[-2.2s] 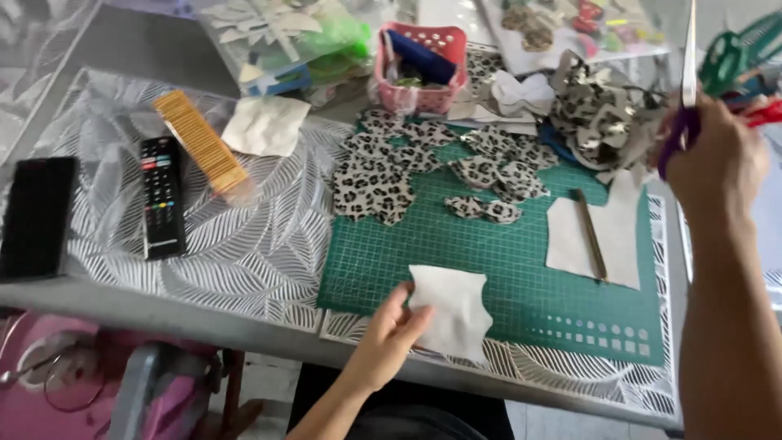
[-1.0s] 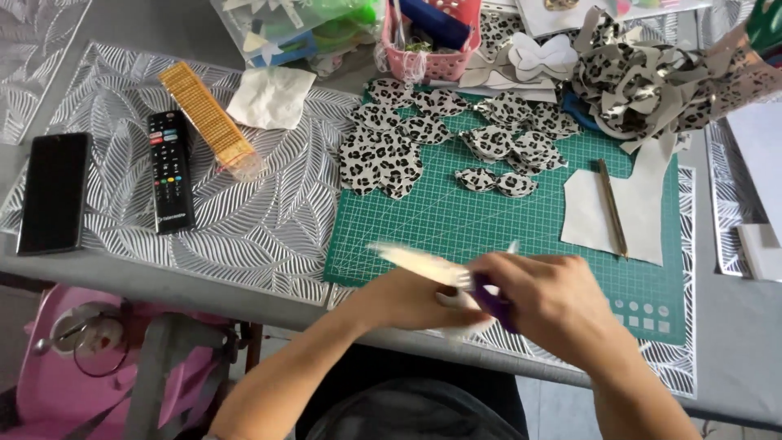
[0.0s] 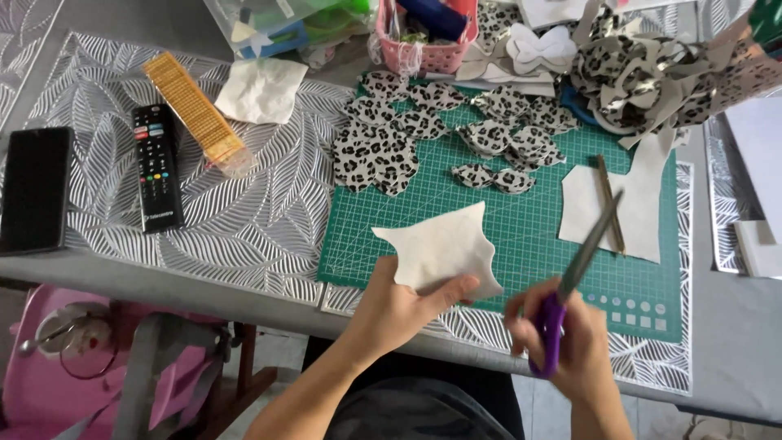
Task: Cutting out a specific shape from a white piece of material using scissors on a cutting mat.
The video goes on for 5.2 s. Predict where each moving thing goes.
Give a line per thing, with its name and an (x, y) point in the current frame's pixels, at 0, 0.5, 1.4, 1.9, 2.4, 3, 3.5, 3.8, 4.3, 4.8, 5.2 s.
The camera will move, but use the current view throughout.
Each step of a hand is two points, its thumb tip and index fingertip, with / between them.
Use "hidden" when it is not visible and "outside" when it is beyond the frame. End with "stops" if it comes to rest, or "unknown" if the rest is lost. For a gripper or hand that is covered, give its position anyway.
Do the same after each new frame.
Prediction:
purple-handled scissors: (558, 299) (521, 334) (519, 336) (518, 335) (516, 341) (517, 338) (519, 339) (519, 343) (521, 340) (523, 347) (518, 346)
white fabric piece with traced outline: (442, 252) (483, 236) (486, 244) (486, 243) (470, 251) (463, 257) (460, 256) (463, 258) (473, 259) (471, 261) (474, 271)
left hand: (472, 287)/(466, 267) (510, 283)/(484, 268) (512, 294)/(485, 275) (514, 293)/(496, 260) (515, 298)/(507, 266) (512, 300)/(496, 283) (510, 301)/(502, 268) (509, 303)/(502, 259) (513, 302)/(511, 271) (496, 306)/(467, 309) (495, 312)/(438, 313)
right hand: (512, 323)/(528, 318) (498, 391)/(492, 361) (488, 383)/(496, 362) (491, 382)/(501, 369) (486, 386)/(486, 364) (489, 385)/(474, 367) (486, 387)/(491, 371) (485, 390)/(492, 375) (493, 392)/(490, 371) (494, 399)/(496, 383) (496, 404)/(488, 370)

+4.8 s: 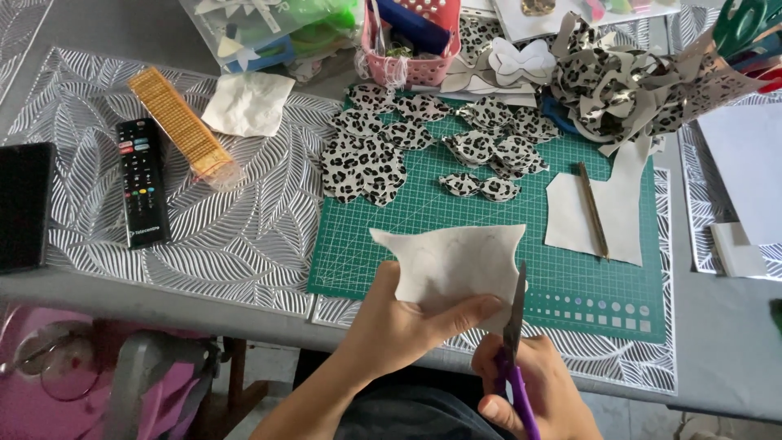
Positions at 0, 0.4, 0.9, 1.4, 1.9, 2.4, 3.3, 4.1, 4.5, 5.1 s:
white fabric piece with traced outline: (457, 269) (460, 279) (463, 276) (472, 286) (474, 288) (473, 283) (469, 287) (482, 307) (483, 307) (479, 295)
left hand: (483, 313)/(455, 317) (482, 319)/(426, 321) (485, 320)/(450, 330) (486, 326)/(437, 342) (484, 329)/(420, 338) (488, 308)/(461, 320) (494, 314)/(473, 316) (508, 300)/(494, 311) (507, 301)/(494, 315) (506, 295)/(500, 296)
right hand: (482, 406)/(484, 390) (484, 411)/(477, 377) (485, 409)/(496, 396) (491, 416)/(490, 385) (490, 410)/(504, 394) (485, 401)/(497, 383) (470, 392)/(478, 381) (476, 389)/(464, 365) (484, 393)/(467, 362) (481, 391)/(494, 383)

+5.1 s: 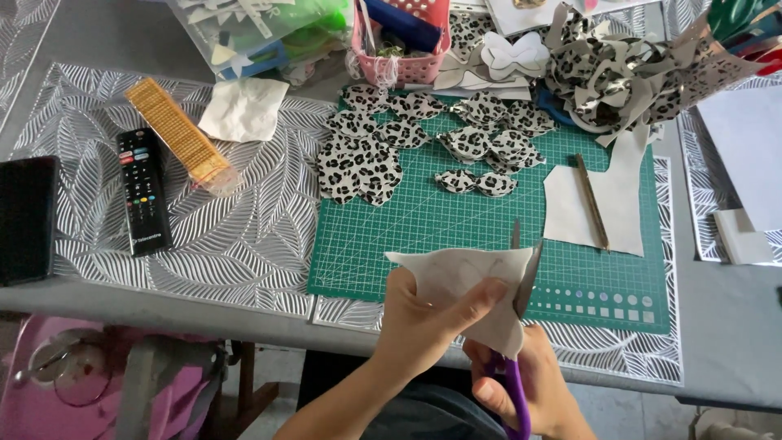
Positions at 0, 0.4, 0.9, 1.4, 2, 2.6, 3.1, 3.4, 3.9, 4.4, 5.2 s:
purple-handled scissors: (512, 350) (514, 352) (511, 350) (511, 349) (521, 350) (525, 349) (528, 349) (528, 347) (518, 343) (517, 342) (524, 344)
white fabric piece with traced outline: (470, 290) (472, 294) (462, 293) (463, 296) (467, 300) (470, 302) (468, 303) (468, 300) (477, 304) (477, 301) (450, 292)
left hand: (496, 289)/(492, 290) (500, 296)/(489, 306) (491, 292)/(493, 291) (493, 299)/(494, 297) (493, 302)/(493, 305) (496, 313)/(487, 314) (497, 316)/(495, 313) (498, 312)/(496, 306) (510, 305)/(512, 297) (508, 306)/(499, 308) (487, 321)/(474, 227)
right hand: (475, 385)/(491, 377) (488, 389)/(475, 382) (480, 394)/(491, 383) (487, 397)/(465, 359) (502, 405)/(508, 385) (507, 403)/(513, 383) (506, 403)/(522, 385) (502, 401)/(519, 386) (483, 385)/(486, 381) (480, 380)/(495, 378) (511, 405)/(522, 383)

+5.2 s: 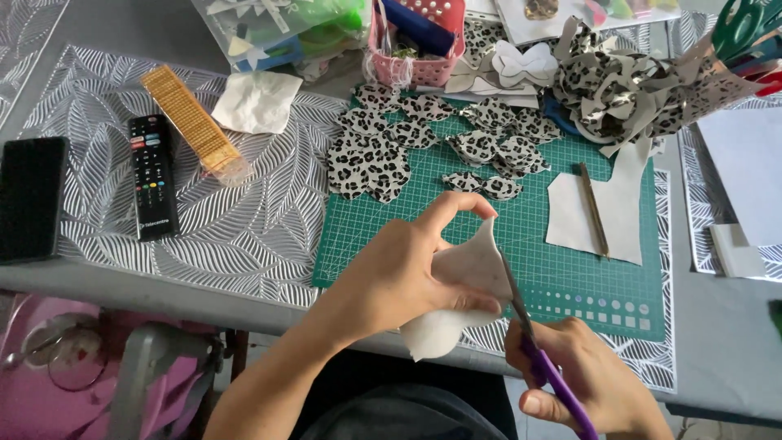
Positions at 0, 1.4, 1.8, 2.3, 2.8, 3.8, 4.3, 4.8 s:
purple-handled scissors: (532, 342) (515, 327) (519, 327) (519, 328) (521, 330) (517, 345) (514, 344) (510, 345)
white fabric piece with traced outline: (462, 287) (514, 207) (500, 235) (501, 237) (505, 235) (513, 236) (509, 238) (506, 251)
left hand: (499, 317)/(487, 226) (491, 261)/(498, 257) (496, 268)/(501, 270) (499, 275)/(494, 273) (502, 277)/(497, 276) (499, 293)/(504, 283) (497, 297)/(503, 290) (494, 289)/(498, 284)
right hand: (519, 400)/(526, 381) (484, 371)/(495, 352) (494, 380)/(502, 357) (490, 380)/(504, 358) (491, 381)/(506, 359) (491, 394)/(499, 377) (485, 387)/(494, 372) (480, 390)/(498, 381)

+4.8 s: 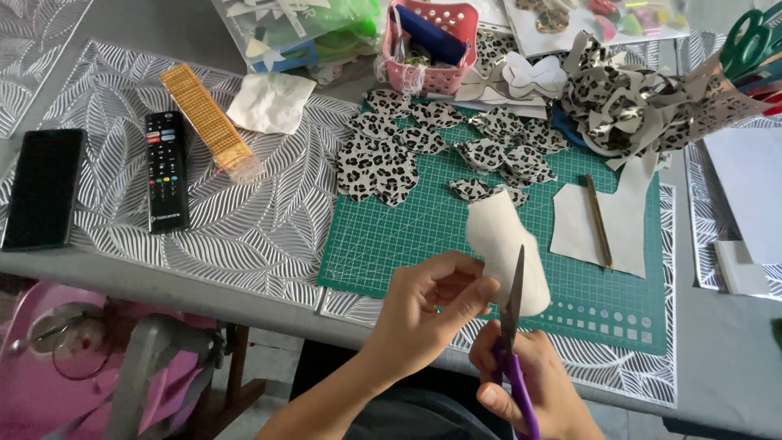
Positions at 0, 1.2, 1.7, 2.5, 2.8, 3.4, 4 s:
white fabric piece with traced outline: (507, 254) (513, 269) (515, 273) (519, 285) (515, 285) (516, 290) (515, 293)
left hand: (494, 290)/(498, 287) (495, 302)/(496, 307) (493, 299)/(493, 308) (486, 295)/(493, 301) (488, 301)/(491, 305) (484, 303)/(490, 306) (483, 308)/(488, 312)
right hand: (477, 389)/(495, 383) (484, 398)/(481, 375) (482, 393)/(494, 391) (489, 396)/(507, 388) (492, 396)/(493, 379) (492, 399)/(508, 382) (498, 399)/(518, 382)

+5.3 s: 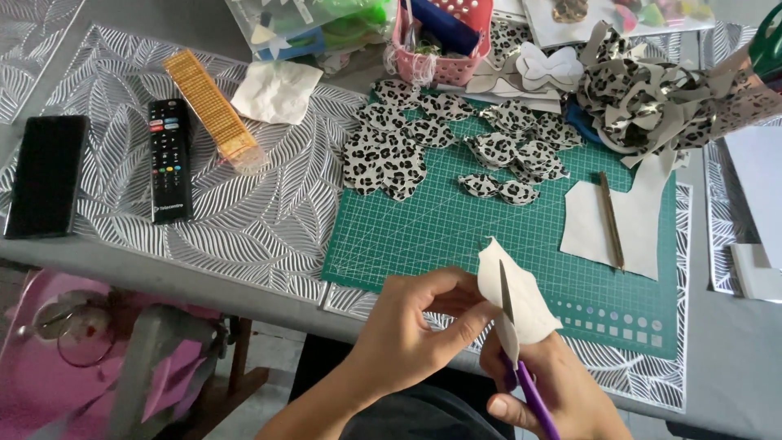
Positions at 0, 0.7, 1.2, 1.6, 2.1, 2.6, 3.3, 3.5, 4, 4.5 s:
white fabric piece with traced outline: (514, 295) (509, 299) (528, 288) (545, 291) (543, 292) (542, 288) (537, 300) (538, 301) (547, 310) (551, 314)
left hand: (497, 311)/(502, 300) (495, 316)/(502, 305) (488, 296)/(483, 296) (493, 304)/(491, 303) (490, 306)/(492, 295) (490, 304)/(493, 298) (502, 309)/(505, 308) (502, 312)/(502, 310) (499, 308)/(507, 299) (498, 312)/(505, 303)
right hand: (489, 401)/(510, 391) (482, 405)/(509, 402) (480, 405)/(497, 394) (483, 413)/(489, 393) (475, 409)/(476, 382) (476, 406)/(480, 384) (476, 405)/(478, 390) (478, 406)/(477, 395) (486, 407)/(488, 383) (490, 408)/(503, 393)

